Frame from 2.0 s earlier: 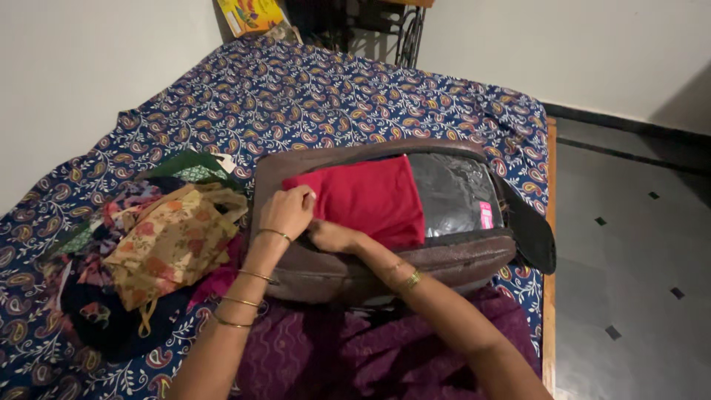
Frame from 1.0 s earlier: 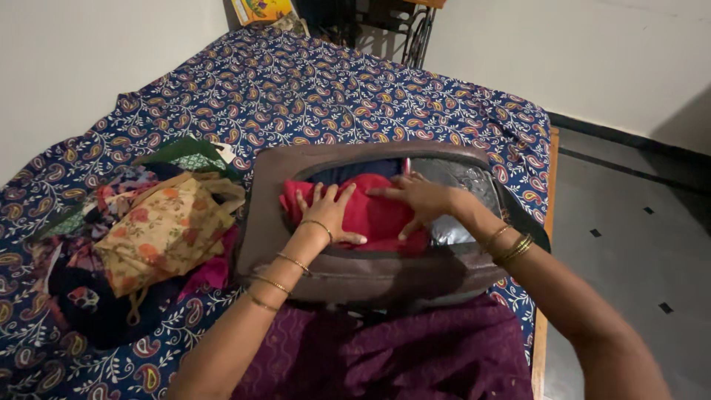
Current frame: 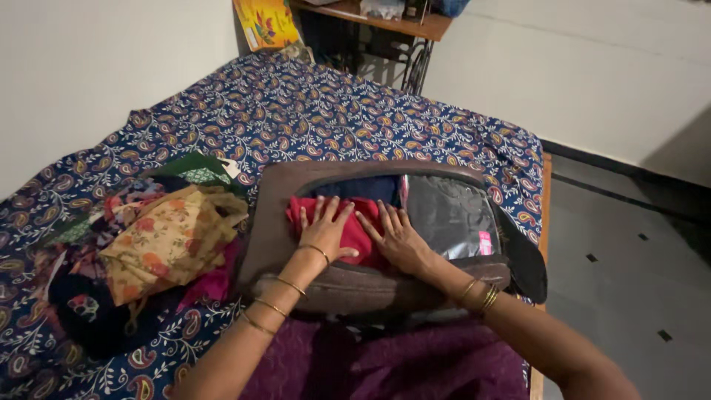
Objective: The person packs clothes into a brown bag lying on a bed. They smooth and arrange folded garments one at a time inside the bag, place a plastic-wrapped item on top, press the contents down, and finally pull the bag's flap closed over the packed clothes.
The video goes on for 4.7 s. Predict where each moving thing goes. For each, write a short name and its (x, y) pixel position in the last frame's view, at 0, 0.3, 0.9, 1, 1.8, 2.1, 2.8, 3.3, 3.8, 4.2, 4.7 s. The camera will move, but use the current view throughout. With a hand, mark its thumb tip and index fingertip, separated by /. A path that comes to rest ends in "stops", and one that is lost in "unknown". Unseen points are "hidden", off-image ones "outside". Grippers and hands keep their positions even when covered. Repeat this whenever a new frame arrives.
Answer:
red folded garment: (350, 230) (348, 229) (349, 229) (350, 229) (355, 224) (357, 224) (367, 226) (368, 224) (363, 224) (360, 247) (361, 240)
left hand: (358, 256)/(352, 200) (349, 241)/(314, 198) (347, 219)/(314, 203) (345, 218)/(313, 200) (331, 191)/(309, 185) (343, 204)/(321, 192) (364, 217)/(350, 196) (358, 215)/(339, 194) (362, 217)/(340, 195) (367, 265)/(334, 217) (353, 261)/(338, 203)
right hand: (379, 241)/(359, 211) (386, 265)/(361, 212) (381, 267)/(354, 220) (379, 264)/(351, 218) (366, 242)/(343, 214) (359, 249)/(329, 241) (334, 251)/(320, 230) (329, 245)/(312, 222) (367, 255)/(360, 221) (375, 284)/(353, 258) (371, 277)/(351, 254)

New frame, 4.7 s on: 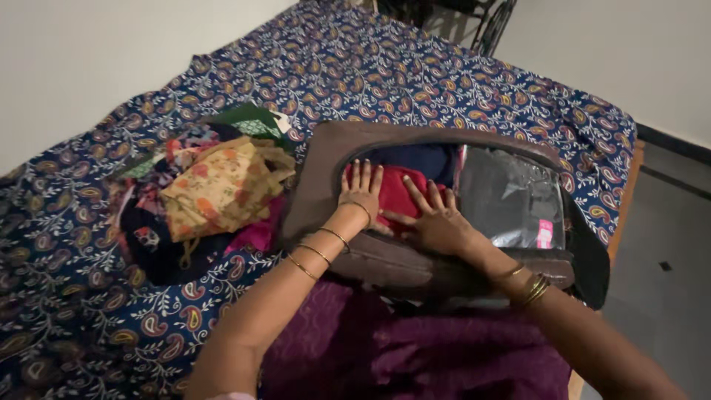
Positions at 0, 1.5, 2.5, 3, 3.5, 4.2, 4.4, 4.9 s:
red folded garment: (398, 200) (378, 204) stops
yellow floral garment: (220, 189) (192, 187) (174, 172) (185, 148) (240, 129) (364, 92) (427, 133) (407, 173)
left hand: (386, 220)/(380, 159) (183, 213)/(185, 215) (183, 160)/(185, 156) (213, 114)/(215, 107) (261, 94)/(263, 80) (305, 88)/(265, 47) (337, 113)/(344, 94) (353, 145)/(353, 142)
right hand: (401, 238)/(385, 212) (240, 207)/(238, 198) (212, 220)/(208, 163) (220, 186)/(228, 129) (268, 153)/(270, 132) unknown

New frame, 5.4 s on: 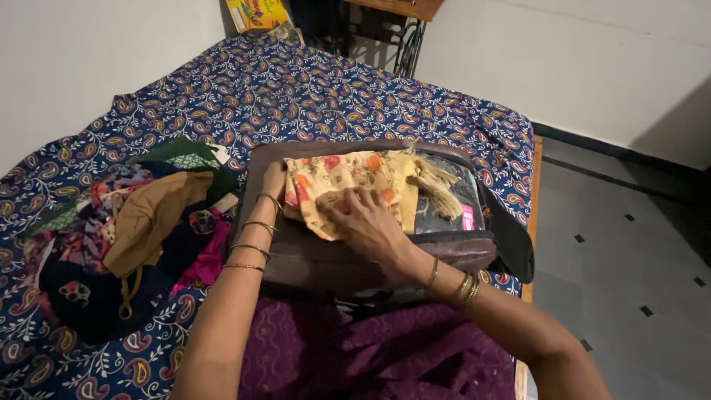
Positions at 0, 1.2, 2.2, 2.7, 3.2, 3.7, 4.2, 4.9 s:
yellow floral garment: (355, 191) (349, 188) (349, 191) (348, 190) (337, 203) (338, 201) (334, 198) (331, 203)
left hand: (293, 162)/(288, 166) (301, 190)/(287, 167) (293, 215)/(286, 196) (283, 226)/(284, 229) (283, 230)/(287, 229) (287, 231)/(289, 233) (339, 248)/(343, 242) (371, 244)/(377, 244)
right hand: (340, 227)/(320, 202) (341, 156)/(349, 134) (309, 229)/(292, 211) (319, 221)/(301, 202) (318, 246)/(298, 225) (321, 243)/(306, 234) (390, 241)/(378, 229) (381, 247)/(368, 244)

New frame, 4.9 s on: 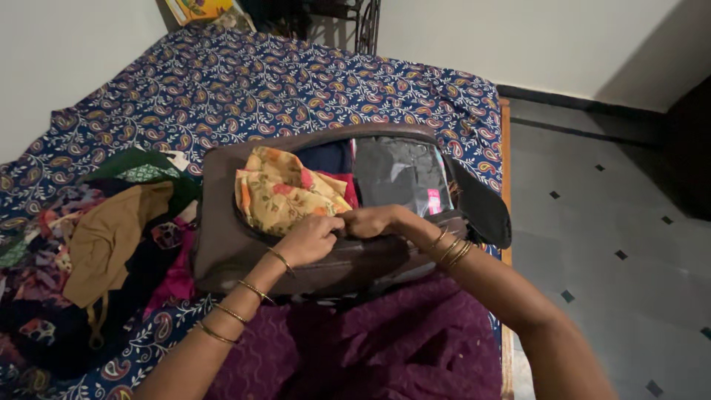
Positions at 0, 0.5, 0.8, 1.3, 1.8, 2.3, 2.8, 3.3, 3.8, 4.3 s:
yellow floral garment: (289, 198) (288, 182) (277, 182) (299, 188) (319, 189) (307, 178) (302, 183) (303, 183) (312, 202) (312, 202)
left hand: (332, 233)/(339, 231) (277, 181)/(271, 144) (278, 190)/(277, 163) (288, 185)/(278, 163) (314, 173)/(291, 160) (379, 190)/(350, 154) (382, 193)/(363, 156) (381, 195)/(362, 160) (378, 222)/(371, 209) (346, 166)/(337, 140)
right hand: (346, 233)/(334, 232) (308, 187)/(302, 166) (288, 208)/(285, 168) (293, 208)/(290, 171) (385, 188)/(385, 166) (476, 216)/(476, 222) (512, 176)/(528, 171) (433, 183)/(418, 157) (408, 201)/(392, 176) (406, 202)/(387, 175)

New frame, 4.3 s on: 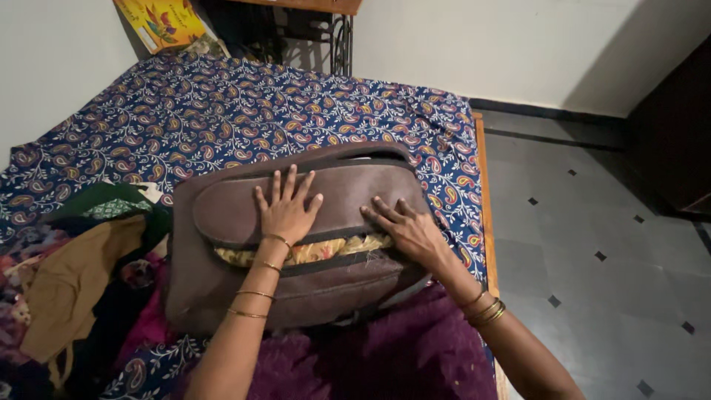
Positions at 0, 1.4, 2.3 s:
left hand: (322, 197)/(312, 170) (250, 209)/(233, 186) (215, 206)/(191, 180)
right hand: (385, 232)/(364, 205) (382, 194)/(387, 169) (399, 177)/(399, 154)

